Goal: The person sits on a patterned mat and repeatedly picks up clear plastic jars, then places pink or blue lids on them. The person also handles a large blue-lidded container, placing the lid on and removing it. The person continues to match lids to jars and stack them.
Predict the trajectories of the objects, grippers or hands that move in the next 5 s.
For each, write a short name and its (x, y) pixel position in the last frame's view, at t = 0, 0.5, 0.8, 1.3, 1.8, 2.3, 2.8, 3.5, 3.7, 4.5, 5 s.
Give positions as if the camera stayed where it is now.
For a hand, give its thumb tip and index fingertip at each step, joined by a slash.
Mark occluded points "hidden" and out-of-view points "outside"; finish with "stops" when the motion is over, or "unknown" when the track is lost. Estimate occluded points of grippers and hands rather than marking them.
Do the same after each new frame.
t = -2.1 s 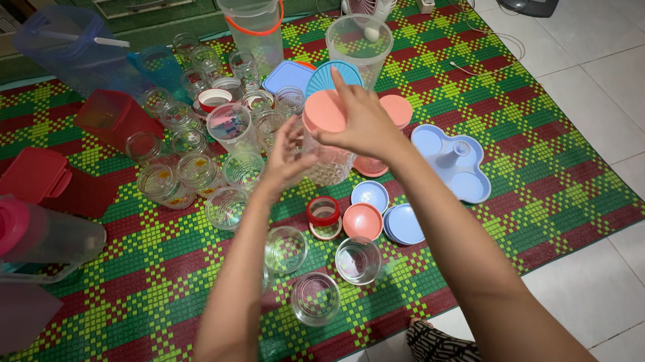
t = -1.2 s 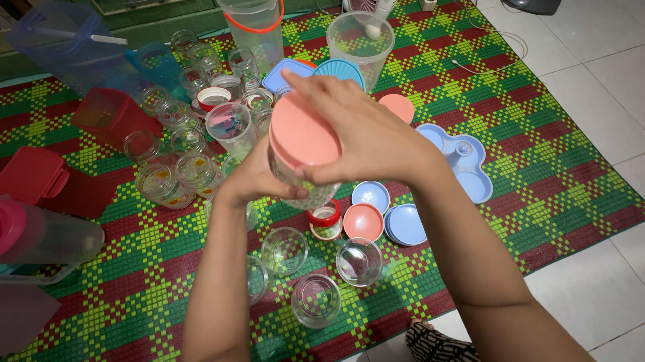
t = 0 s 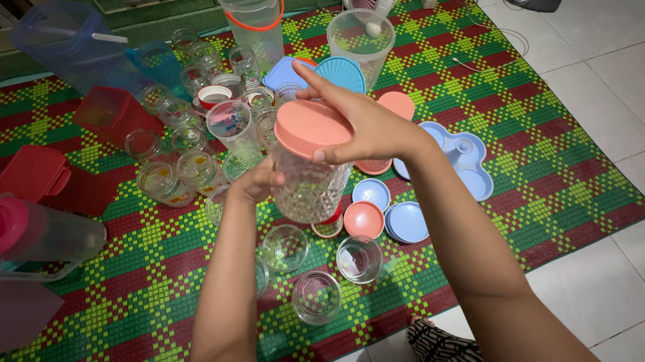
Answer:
clear textured jar: (309, 183) (304, 190) (305, 169) (324, 108) (377, 67) (384, 56) (360, 86) (358, 93) stops
pink round jar lid: (313, 130) (306, 132) (312, 113) (338, 71) (403, 47) (413, 49) (361, 67) (361, 81) stops
large blue ribbed lid: (339, 77) (339, 77) (339, 77) (339, 77) (339, 77) (331, 78) (316, 64) (315, 43) (297, 27) (151, 3) (132, 58)
large translucent round container: (360, 45) (360, 45) (360, 45) (360, 45) (360, 45) (360, 45) (360, 45) outside outside (349, 9) hidden
left hand: (282, 178)/(313, 135) (282, 192)/(301, 122) (305, 184)/(294, 101) (350, 136)/(306, 65) (382, 99)/(349, 56) (355, 90)/(335, 82) (324, 90)/(324, 83) (312, 91)/(313, 67) (296, 76)/(295, 57) (141, 70)/(113, 56) (62, 104)/(64, 92)
right hand: (319, 162)/(301, 62) (306, 177)/(287, 70) (313, 156)/(312, 34) (326, 106)/(357, 15) (383, 64)/(420, 18) (395, 58)/(425, 42) (346, 86)/(368, 62) (366, 61)/(361, 43) (378, 51)/(374, 53) (337, 78)/(328, 68) (352, 137)/(342, 130)

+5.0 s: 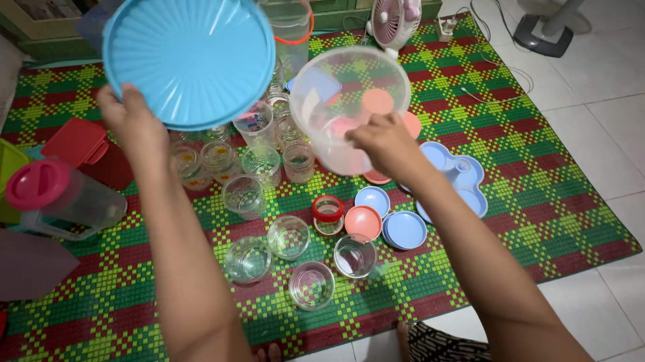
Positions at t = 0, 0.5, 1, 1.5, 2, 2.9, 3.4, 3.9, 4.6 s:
large blue ribbed lid: (190, 57) (245, 54) (225, 49) (310, 50) (341, 66) (360, 92) (366, 92) (364, 97) (362, 107)
large translucent round container: (348, 108) (344, 103) (333, 98) (354, 113) (362, 131) (362, 128) (362, 132) (360, 136) (358, 143)
left hand: (131, 85)/(133, 76) (201, 88)/(212, 82) (220, 87)/(238, 85) (274, 94)/(281, 88) (302, 100)/(303, 98) (324, 101)/(317, 99) (332, 96)/(322, 90) (327, 105)/(324, 104) (327, 112)/(312, 100)
right hand: (360, 146)/(353, 138) (353, 138)/(349, 126) (352, 136)/(347, 131) (363, 141)/(358, 136) (377, 154)/(371, 147) (415, 106)/(420, 108) (398, 108)/(413, 95) (397, 109)/(412, 96) (395, 117)/(408, 105)

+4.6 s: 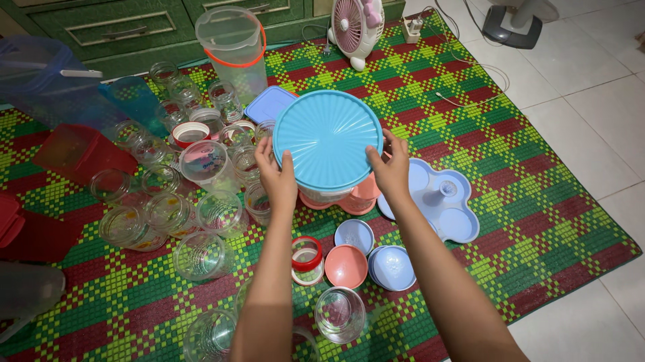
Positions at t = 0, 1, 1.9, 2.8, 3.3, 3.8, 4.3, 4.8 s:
left hand: (286, 152)/(265, 138) (288, 152)/(268, 137) (286, 127)/(278, 131) (302, 148)/(297, 149) (301, 120)/(284, 120) (288, 126)/(276, 131) (327, 145)/(300, 113) (332, 117)/(328, 94)
right hand: (368, 148)/(381, 130) (293, 144)/(308, 107) (276, 102)/(291, 109) (331, 74)/(347, 87) (325, 78)/(334, 92) (344, 68)/(357, 68) (352, 89)/(363, 92) (358, 83)/(366, 105)

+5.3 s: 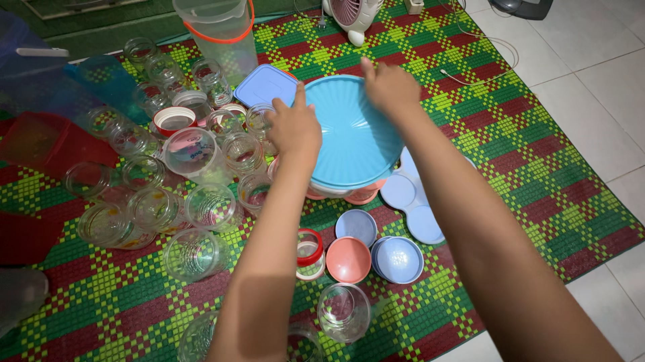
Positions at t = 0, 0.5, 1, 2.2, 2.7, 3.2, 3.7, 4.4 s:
large blue ribbed lid: (346, 132) (346, 134) (354, 148) (376, 217) (358, 184) (346, 185) (340, 170) (469, 203)
large translucent round container: (343, 187) (342, 188) (350, 202) (365, 266) (343, 248) (334, 246) (331, 236) (420, 249)
left hand: (313, 109)/(300, 86) (303, 96)/(291, 104) (308, 112)/(296, 119) (316, 146)/(301, 142) (291, 164)/(279, 173) (274, 159)/(258, 164) (259, 148)/(248, 154) (397, 210)/(380, 184)
right hand: (366, 59)/(378, 73) (382, 72)/(395, 103) (353, 75)/(367, 88) (300, 99)/(341, 122) (392, 50)/(375, 102) (304, 122)/(320, 160) (382, 104)/(393, 114) (522, 147)/(516, 156)

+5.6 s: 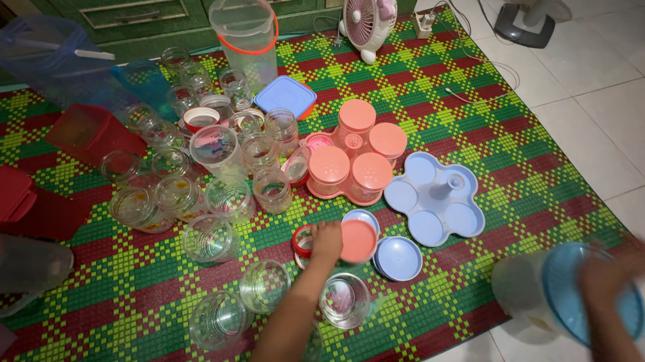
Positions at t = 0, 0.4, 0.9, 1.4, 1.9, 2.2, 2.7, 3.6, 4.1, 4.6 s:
pink round jar lid: (356, 241) (354, 221) (362, 216) (350, 139) (352, 125) (364, 119) (376, 129) (390, 105) (376, 122) (318, 162)
clear textured jar: (266, 287) (266, 287) (267, 307) (286, 255) (299, 238) (313, 238) (290, 224) (253, 243) (264, 219) (291, 237)
left hand: (336, 231)/(336, 227) (330, 217)/(329, 217) (296, 303)/(280, 250) (282, 243)/(272, 173) (298, 183)/(241, 142) (328, 205)/(255, 145) (286, 199)/(259, 159) (278, 200)/(263, 148) (302, 196)/(254, 143) (334, 207)/(283, 142)
right hand: (573, 225)/(597, 214) (359, 215)/(363, 197) (371, 202)/(377, 197) (373, 144)/(353, 138) (367, 142)/(342, 135) (371, 136)/(353, 129) (447, 130)/(374, 102) (435, 80)/(381, 63) (404, 98)/(373, 88) (315, 185)/(310, 125)

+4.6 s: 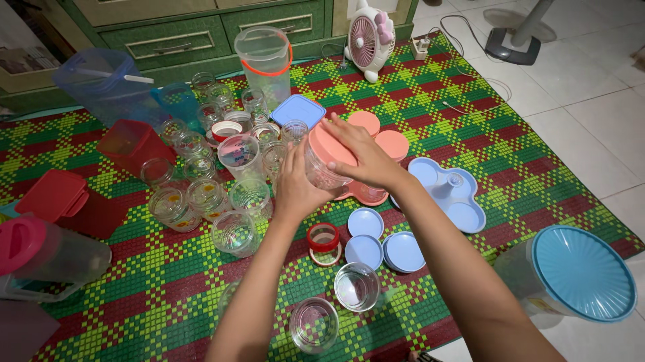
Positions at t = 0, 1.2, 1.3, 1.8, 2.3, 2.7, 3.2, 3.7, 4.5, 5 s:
pink round jar lid: (333, 147) (328, 146) (328, 139) (336, 154) (333, 139) (384, 124) (384, 137) (350, 139) (327, 159) (320, 144)
clear textured jar: (321, 169) (312, 166) (313, 162) (320, 169) (325, 163) (371, 163) (363, 181) (341, 161) (306, 177) (317, 173)
left hand: (345, 189)/(304, 134) (335, 192)/(300, 124) (340, 182)/(300, 119) (337, 200)/(313, 128) (347, 188)/(309, 123) (393, 175)/(372, 108) (368, 180)/(374, 132) (366, 174)/(328, 119) (327, 205)/(312, 133) (351, 180)/(300, 138)
right hand: (330, 167)/(326, 120) (323, 178)/(313, 121) (315, 160)/(320, 104) (334, 188)/(317, 120) (328, 159)/(326, 113) (378, 153)/(363, 99) (390, 175)/(351, 122) (334, 131)/(340, 96) (328, 208)/(300, 128) (299, 160)/(309, 118)

